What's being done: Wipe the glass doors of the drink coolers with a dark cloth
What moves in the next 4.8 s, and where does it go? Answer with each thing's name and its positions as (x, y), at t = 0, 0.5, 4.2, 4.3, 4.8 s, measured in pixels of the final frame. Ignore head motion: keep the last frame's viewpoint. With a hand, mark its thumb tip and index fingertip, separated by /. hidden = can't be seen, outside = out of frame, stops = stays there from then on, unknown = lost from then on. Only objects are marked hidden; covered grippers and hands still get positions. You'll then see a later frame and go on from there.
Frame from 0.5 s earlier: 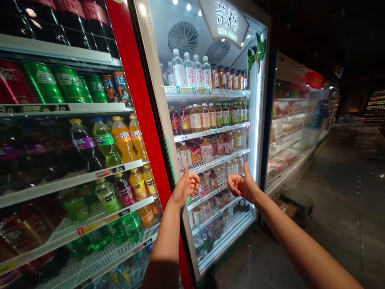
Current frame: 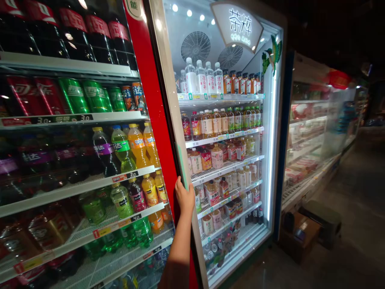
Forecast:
glass cooler door with silver frame: (226, 146) (226, 146) (340, 93) stops
left hand: (190, 183)/(182, 175) (188, 173)/(183, 172) (363, 124)/(362, 110) unknown

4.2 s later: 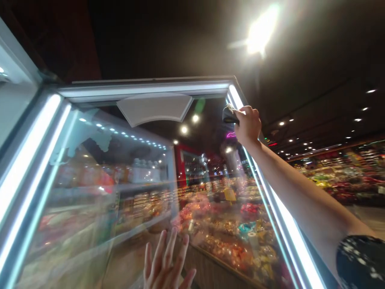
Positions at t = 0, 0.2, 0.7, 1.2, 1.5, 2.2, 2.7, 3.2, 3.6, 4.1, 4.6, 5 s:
glass cooler door with silver frame: (153, 221) (153, 221) (153, 222) (152, 223) (151, 228) (144, 240) (142, 248) (140, 258) (136, 260) (132, 258) (129, 254) (130, 253)
dark cloth: (232, 116) (219, 122) (204, 117) (202, 128) (224, 124) (190, 143) (167, 140) (161, 137) (174, 141) (143, 160) (103, 182) (77, 162)
right hand: (237, 124)/(231, 114) (225, 134)/(220, 120) (210, 130)/(201, 119) (210, 139)/(202, 129) (221, 136)/(218, 125) (194, 153)/(190, 145) (169, 154)/(167, 142) (155, 150)/(157, 138) (167, 153)/(169, 141) (141, 171)/(138, 160) (104, 192)/(100, 179) (67, 177)/(66, 164)

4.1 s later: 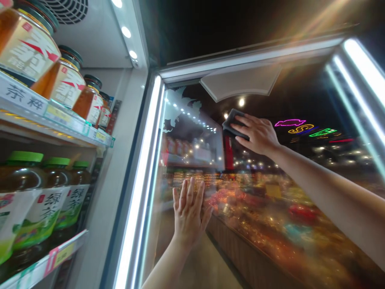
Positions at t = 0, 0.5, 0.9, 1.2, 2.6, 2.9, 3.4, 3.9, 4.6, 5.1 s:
glass cooler door with silver frame: (241, 205) (236, 200) (236, 200) (229, 201) (229, 207) (240, 214) (262, 223) (273, 229) (255, 219) (265, 206)
dark cloth: (236, 124) (203, 140) (182, 123) (196, 136) (165, 135) (180, 171) (215, 173) (245, 172) (342, 150) (373, 163)
left hand: (207, 205)/(203, 184) (204, 206)/(197, 185) (206, 207)/(198, 185) (203, 218)/(190, 191) (196, 224)/(179, 197) (194, 235)/(177, 209) (207, 241)/(189, 209) (236, 237)/(218, 204) (264, 240)/(255, 207) (308, 241)/(302, 208)
right hand: (234, 135)/(229, 124) (206, 148)/(199, 138) (178, 133)/(174, 124) (194, 144)/(189, 137) (161, 148)/(154, 137) (176, 183)/(166, 173) (210, 186)/(203, 174) (244, 185)/(234, 168) (323, 163)/(324, 145) (356, 177)/(351, 156)

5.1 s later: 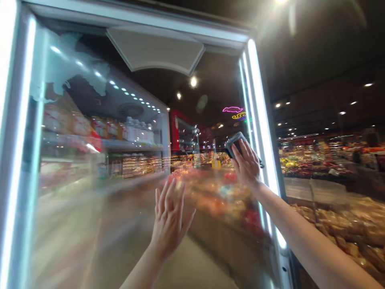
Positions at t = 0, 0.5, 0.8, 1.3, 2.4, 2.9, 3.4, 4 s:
glass cooler door with silver frame: (159, 189) (173, 184) (170, 190) (166, 202) (171, 209) (165, 209) (163, 219) (155, 218)
dark cloth: (238, 146) (253, 160) (245, 154) (229, 161) (166, 171) (150, 179) (129, 202) (92, 203)
left hand: (191, 206)/(184, 185) (201, 209)/(198, 188) (197, 213)/(191, 193) (172, 223)/(159, 202) (114, 259)/(94, 238) (88, 276)/(66, 254) outside/(38, 278) outside
right hand: (230, 156)/(230, 142) (246, 167)/(250, 152) (233, 166)/(236, 150) (219, 173)/(221, 156) (153, 191)/(146, 172) (134, 200)/(122, 185) (114, 225)/(96, 215) (77, 228)/(57, 222)

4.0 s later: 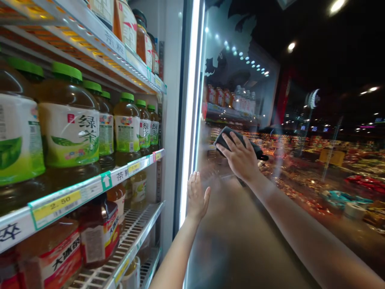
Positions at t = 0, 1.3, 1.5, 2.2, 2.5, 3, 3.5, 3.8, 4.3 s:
glass cooler door with silver frame: (274, 173) (271, 175) (271, 175) (286, 174) (285, 173) (289, 169) (310, 165) (315, 170) hidden
dark cloth: (232, 142) (218, 153) (216, 180) (269, 192) (360, 246) outside outside outside outside
left hand: (207, 188)/(199, 173) (197, 199)/(189, 185) (199, 200)/(192, 186) (229, 200)/(226, 183) (250, 206)/(249, 188) (288, 219)/(291, 199) (332, 241)/(342, 219) (341, 246)/(351, 224) unknown
right hand: (225, 154)/(216, 146) (208, 165)/(202, 156) (207, 191)/(200, 182) (262, 202)/(252, 187) (323, 239)/(335, 228) outside outside outside outside

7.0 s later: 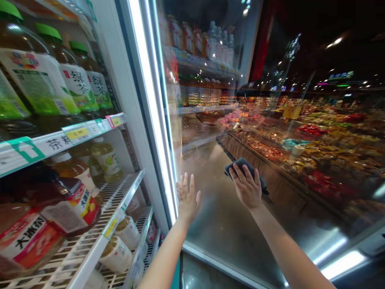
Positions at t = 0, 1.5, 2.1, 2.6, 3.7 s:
glass cooler door with silver frame: (253, 132) (230, 127) (230, 140) (229, 149) (249, 178)
dark cloth: (244, 173) (195, 163) (184, 151) (186, 158) (241, 160)
left hand: (198, 191)/(193, 176) (178, 201)/(170, 190) (173, 203)/(165, 194) (174, 200)/(166, 194) (204, 190)/(202, 185)
right hand: (234, 181)/(228, 170) (187, 174)/(180, 169) (174, 163)/(168, 157) (176, 171)/(171, 165) (226, 168)/(221, 159)

